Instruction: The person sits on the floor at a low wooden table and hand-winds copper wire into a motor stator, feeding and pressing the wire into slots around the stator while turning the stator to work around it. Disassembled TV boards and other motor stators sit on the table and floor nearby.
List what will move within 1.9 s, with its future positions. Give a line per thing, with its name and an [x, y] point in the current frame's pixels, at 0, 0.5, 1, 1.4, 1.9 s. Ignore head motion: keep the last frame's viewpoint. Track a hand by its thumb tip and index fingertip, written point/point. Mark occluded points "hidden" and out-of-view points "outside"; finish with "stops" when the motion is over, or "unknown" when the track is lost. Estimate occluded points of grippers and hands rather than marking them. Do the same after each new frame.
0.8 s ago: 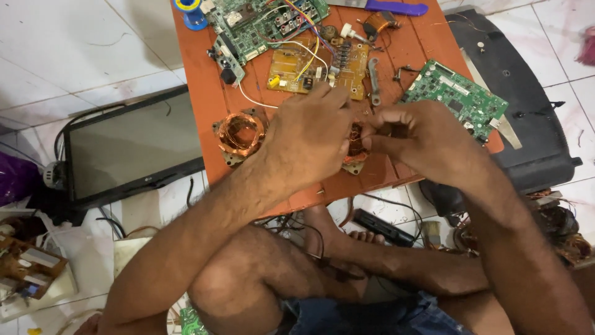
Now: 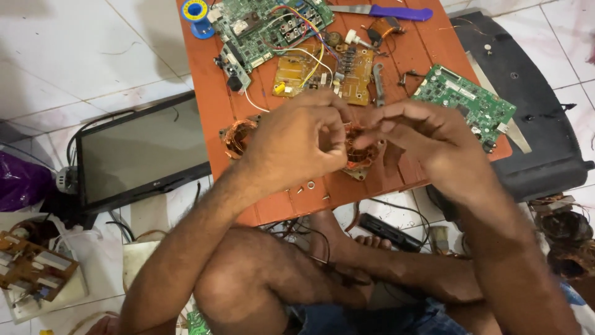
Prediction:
thin copper wire strand: [356, 128] [349, 127] [357, 120] [349, 104] [332, 117]
left hand: [335, 149]/[326, 152] [341, 144]/[332, 142] [340, 137]/[348, 129] [355, 131]/[358, 136] [328, 105]/[330, 128]
right hand: [383, 135]/[367, 124] [355, 150]/[346, 118] [368, 124]/[366, 111] [347, 91]/[350, 68] [342, 174]/[345, 111]

